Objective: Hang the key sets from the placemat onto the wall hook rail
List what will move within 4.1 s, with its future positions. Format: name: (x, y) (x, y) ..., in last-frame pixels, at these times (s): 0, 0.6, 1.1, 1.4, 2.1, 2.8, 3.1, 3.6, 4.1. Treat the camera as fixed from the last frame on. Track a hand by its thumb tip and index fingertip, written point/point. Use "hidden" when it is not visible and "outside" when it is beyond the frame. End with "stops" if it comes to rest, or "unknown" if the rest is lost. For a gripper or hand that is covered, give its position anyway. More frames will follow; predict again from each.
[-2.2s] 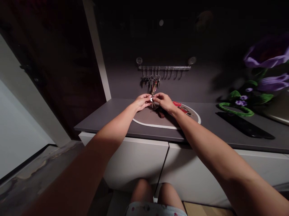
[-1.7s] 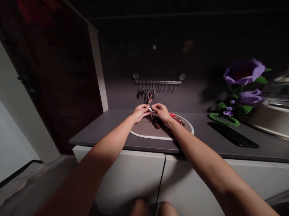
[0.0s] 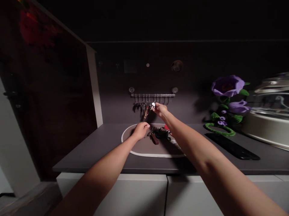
key set with metal clip: hidden hidden hidden hidden (150, 131) (149, 127) (148, 125) (148, 121) (150, 122)
left hand: (149, 126)/(150, 129) (150, 128)/(151, 129) (151, 130)/(151, 131) (154, 130)/(151, 133) (152, 131)/(150, 132) (151, 122)/(151, 122) (150, 119)/(150, 119) (147, 115)/(149, 115) (148, 115)/(149, 114)
right hand: (154, 105)/(155, 103) (154, 105)/(156, 105) (157, 114)/(158, 111) (159, 120)/(158, 118) (161, 126)/(159, 124) (162, 125)/(159, 122) (161, 125)/(158, 122) (157, 123)/(155, 123) (153, 127)/(153, 126)

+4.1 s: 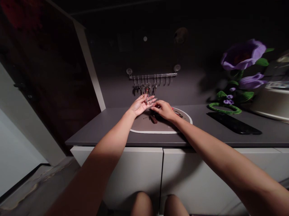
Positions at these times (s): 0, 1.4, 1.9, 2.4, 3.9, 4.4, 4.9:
key set with metal clip: (149, 103) (164, 97) (162, 88) (159, 86) (157, 91) stops
left hand: (147, 95)/(148, 95) (161, 107)/(159, 107) (155, 102)/(154, 106) (152, 102)/(152, 106) (150, 107)/(152, 108) (153, 110)/(151, 113) (153, 110)/(152, 111)
right hand: (152, 108)/(152, 107) (165, 93)/(166, 95) (163, 84)/(163, 86) (161, 80)/(161, 81) (160, 91)/(161, 89) (158, 106)/(156, 105) (156, 108)/(154, 108)

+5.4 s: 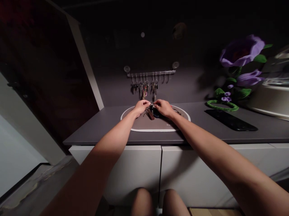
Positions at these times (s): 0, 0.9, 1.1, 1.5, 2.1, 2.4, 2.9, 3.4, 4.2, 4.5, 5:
key set with brown leather fob: (150, 112) (150, 109) (151, 109) (153, 107) (162, 96) (163, 88) (161, 88) (160, 89) stops
left hand: (151, 104)/(151, 104) (151, 97)/(150, 98) (152, 97)/(151, 98) (152, 98)/(153, 99) (153, 102)/(155, 105) (153, 102)/(155, 105) (153, 103)/(155, 105) (152, 102)/(155, 105) (157, 107)/(156, 105) (162, 108)/(158, 106) (167, 111)/(160, 114)
right hand: (155, 105)/(153, 104) (153, 100)/(153, 99) (153, 99)/(154, 99) (156, 96)/(158, 97) (164, 85)/(164, 87) (165, 78)/(165, 79) (162, 79)/(162, 79) (162, 82)/(162, 82) (164, 88)/(164, 85) (167, 99)/(165, 97) (169, 105)/(165, 103)

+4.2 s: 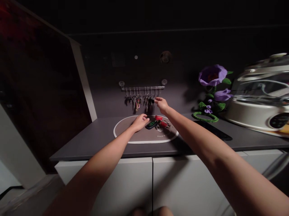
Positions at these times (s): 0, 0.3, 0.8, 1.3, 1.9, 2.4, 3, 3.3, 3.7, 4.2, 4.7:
key set with black-green remote and red tag: (157, 124) (157, 124) (157, 124) (154, 124) (154, 123) (152, 119) (152, 119) (152, 117) (154, 117) (158, 116) (159, 107)
left hand: (149, 119)/(147, 117) (153, 120)/(149, 117) (157, 122)/(151, 125) (157, 125)/(151, 126) (153, 122)/(152, 120) (150, 115)/(150, 113) (148, 111)/(148, 109) (147, 111)/(148, 109) (152, 113)/(152, 113) (152, 114)/(153, 116) (151, 114)/(152, 117)
right hand: (154, 101)/(155, 98) (157, 111)/(156, 109) (159, 116)/(156, 114) (159, 116)/(156, 115) (158, 116)/(155, 115) (157, 115)/(153, 113) (154, 113)/(153, 114) (156, 111)/(155, 112) (158, 108)/(158, 109) (160, 106)/(160, 109) (160, 97)/(161, 101)

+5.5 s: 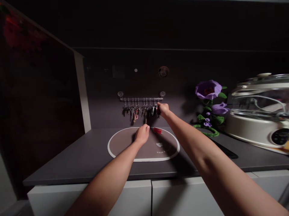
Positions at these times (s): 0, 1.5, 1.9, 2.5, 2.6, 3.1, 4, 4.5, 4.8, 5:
key with red tag: (158, 130) (158, 130) (158, 130) (155, 130) (154, 129) (151, 125) (150, 128) (150, 128) (151, 129) (153, 128)
right hand: (157, 102)/(158, 104) (158, 107)/(160, 108) (159, 124)/(159, 124) (158, 129)/(158, 131) (157, 128)/(157, 130) (153, 124)/(154, 125) (153, 128)/(153, 127) (150, 126)/(151, 125) (151, 125)/(152, 125) (154, 123)/(154, 124)

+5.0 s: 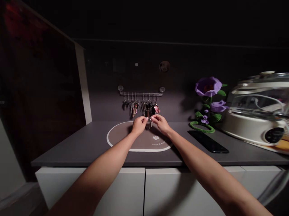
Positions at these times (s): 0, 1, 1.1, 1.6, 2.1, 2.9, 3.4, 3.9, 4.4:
key with red tag: (150, 122) (160, 102) (160, 102) (160, 106) (157, 108) (157, 108) (157, 108) (154, 107) (153, 106)
left hand: (148, 118)/(148, 121) (148, 121)/(148, 126) (148, 121)/(148, 126) (147, 121)/(147, 125) (149, 122)/(143, 111) (138, 141)/(127, 117) (130, 108)/(123, 102) (130, 97)/(133, 102) (127, 96)/(138, 100)
right hand: (151, 117)/(152, 119) (159, 98)/(160, 99) (159, 99)/(160, 99) (159, 103)/(159, 103) (155, 111)/(157, 104) (150, 137)/(157, 116) (156, 106)/(162, 102) (154, 100)/(151, 104) (154, 99)/(148, 101)

